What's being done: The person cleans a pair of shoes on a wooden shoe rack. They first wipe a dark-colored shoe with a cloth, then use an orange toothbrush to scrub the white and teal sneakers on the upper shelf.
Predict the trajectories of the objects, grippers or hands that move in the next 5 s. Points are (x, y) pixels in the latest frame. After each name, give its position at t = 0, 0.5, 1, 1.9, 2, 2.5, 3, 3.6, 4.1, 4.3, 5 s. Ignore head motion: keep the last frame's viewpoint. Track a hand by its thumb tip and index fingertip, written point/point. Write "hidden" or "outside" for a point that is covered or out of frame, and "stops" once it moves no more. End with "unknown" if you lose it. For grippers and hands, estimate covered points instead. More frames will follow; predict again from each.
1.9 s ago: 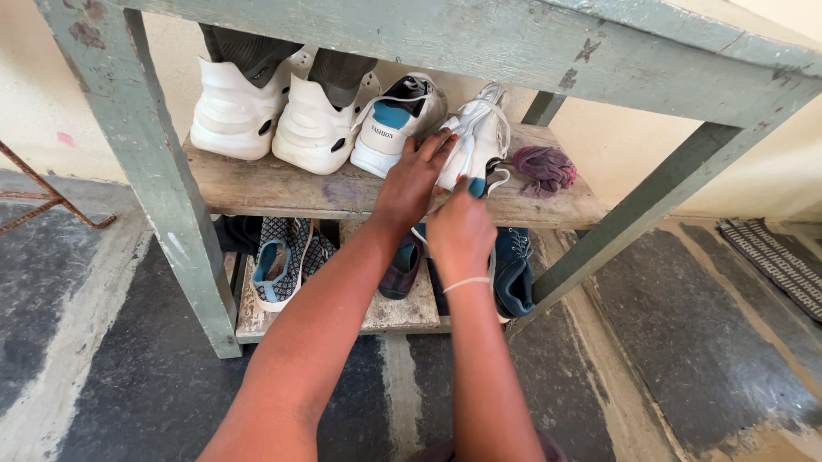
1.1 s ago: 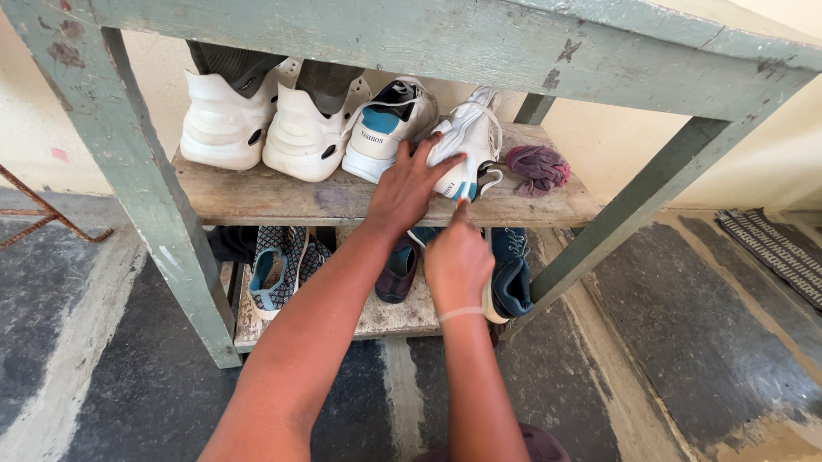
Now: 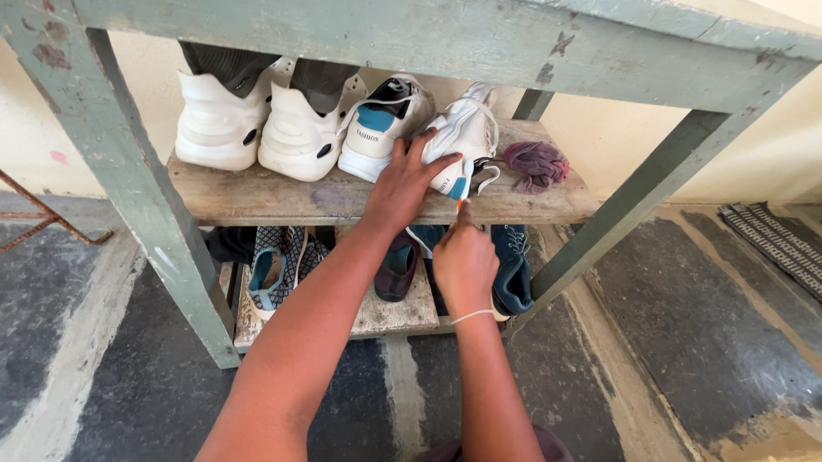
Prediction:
orange and white toothbrush: (464, 199) (492, 192) (520, 135) (493, 141) (499, 141) (494, 147) (503, 143) (513, 136) (514, 136) (520, 136) (517, 142)
left hand: (413, 183)/(460, 156) (429, 194)/(457, 171) (436, 209)/(454, 179) (431, 209)/(450, 179) (430, 210)/(449, 180) (430, 212)/(451, 182) stops
right hand: (455, 226)/(469, 199) (487, 218)/(491, 190) (541, 167)/(529, 135) (519, 171)/(502, 144) (521, 169)/(505, 142) (518, 175)/(503, 146) (520, 173)/(511, 142) (523, 169)/(520, 137) stops

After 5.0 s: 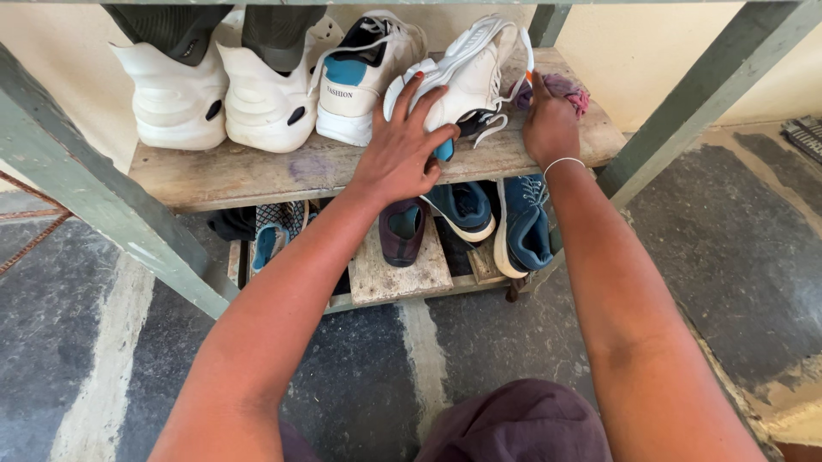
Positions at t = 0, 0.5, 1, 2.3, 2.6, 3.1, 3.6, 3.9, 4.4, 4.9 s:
orange and white toothbrush: (529, 73) (524, 77) (513, 84) (529, 58) (528, 76) (532, 70) (523, 71) (538, 64) (543, 78) (537, 83)
left hand: (431, 169)/(450, 136) (432, 168)/(453, 132) (432, 167)/(455, 127) (431, 165)/(452, 128) (425, 158)/(454, 129) (425, 157)/(454, 128) (427, 150)/(454, 127) (434, 135)/(443, 101) (442, 106)/(400, 63) (454, 129)/(412, 75)
right hand: (536, 106)/(535, 71) (534, 103)/(528, 75) (526, 109)/(520, 81) (536, 94)/(534, 59) (541, 103)/(532, 68) (539, 100)/(533, 70) (535, 104)/(530, 72) (543, 97)/(547, 63) (557, 105)/(556, 75) (542, 91)/(550, 85)

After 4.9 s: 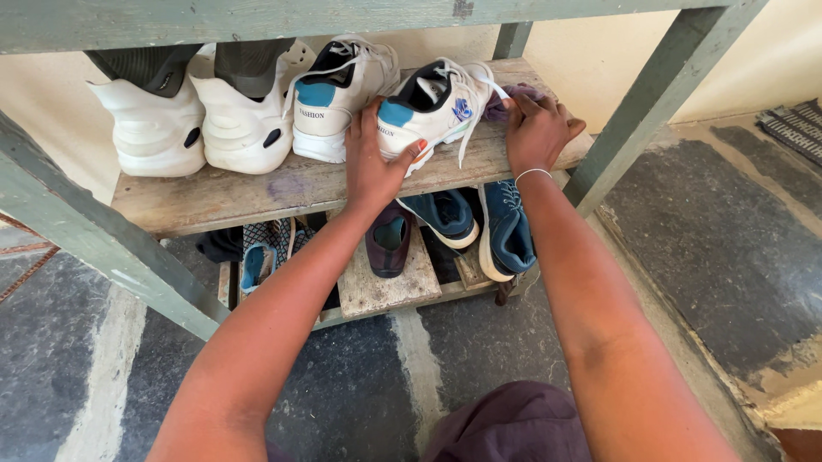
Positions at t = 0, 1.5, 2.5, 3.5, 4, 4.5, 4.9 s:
white and teal sneaker: (433, 108) (430, 107) (426, 105) (424, 104) (409, 94) stops
orange and white toothbrush: (503, 96) (512, 105) (498, 105) (493, 104) (474, 116) (483, 106) (491, 106)
left hand: (425, 144)/(381, 96) (421, 136)/(374, 97) (422, 134)/(370, 93) (425, 138)/(369, 90) (415, 112)/(347, 89) stops
right hand: (509, 103)/(516, 97) (523, 112)/(526, 116) (506, 113)/(511, 115) (500, 113)/(505, 111) (480, 126)/(482, 113) (486, 120)/(490, 105) (494, 119)/(498, 107)

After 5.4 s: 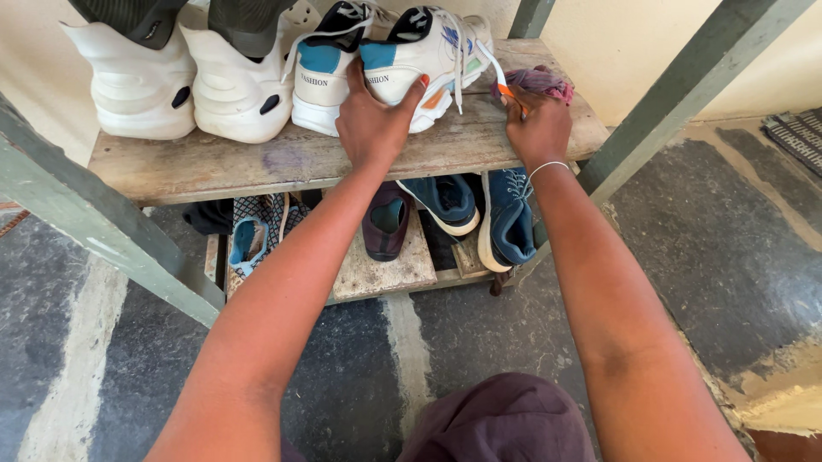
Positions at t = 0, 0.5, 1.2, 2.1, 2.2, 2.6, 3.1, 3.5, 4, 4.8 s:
orange and white toothbrush: (501, 83) (499, 90) (491, 88) (472, 94) (458, 95) (460, 79) (469, 79) (469, 81) (454, 97) (450, 102)
left hand: (426, 84)/(360, 55) (427, 82)/(364, 56) (425, 88)/(381, 44) (425, 119)/(379, 44) (425, 119)/(379, 44) (425, 116)/(379, 44) (427, 115)/(380, 44) (427, 116)/(380, 45) (428, 121)/(380, 43) (387, 109)/(384, 43)
right hand: (508, 100)/(510, 85) (504, 104)/(507, 92) (503, 104)/(497, 83) (485, 104)/(472, 88) (473, 102)/(460, 89) (475, 96)/(461, 77) (480, 95)/(474, 79) (482, 99)/(473, 80) (469, 111)/(457, 93) (457, 113)/(454, 97)

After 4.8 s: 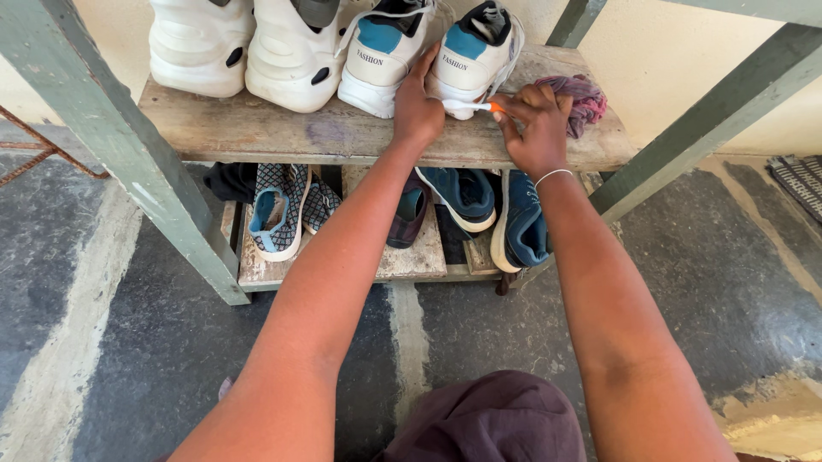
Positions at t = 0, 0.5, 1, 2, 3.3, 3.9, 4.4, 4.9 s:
orange and white toothbrush: (491, 107) (498, 110) (508, 91) (499, 103) (500, 103) (510, 100) (504, 109) (500, 114)
right hand: (496, 118)/(495, 103) (504, 120)/(502, 106) (510, 106)/(509, 89) (504, 112)/(505, 100) (506, 115)/(505, 100) (506, 111)/(509, 100) (505, 115)/(508, 106) (500, 121)/(504, 112)

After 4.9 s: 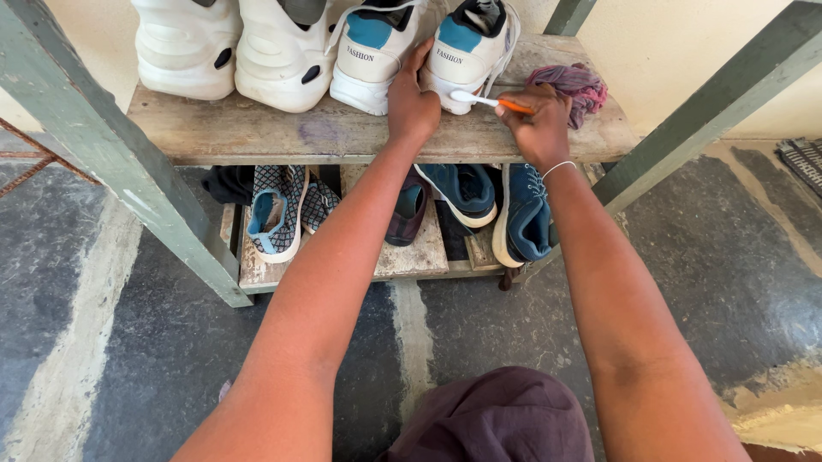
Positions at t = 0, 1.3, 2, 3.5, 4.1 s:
right hand: (497, 110)/(500, 101) (485, 116)/(485, 102) (490, 114)/(490, 100) (510, 92)/(519, 106) (496, 104)/(500, 106)

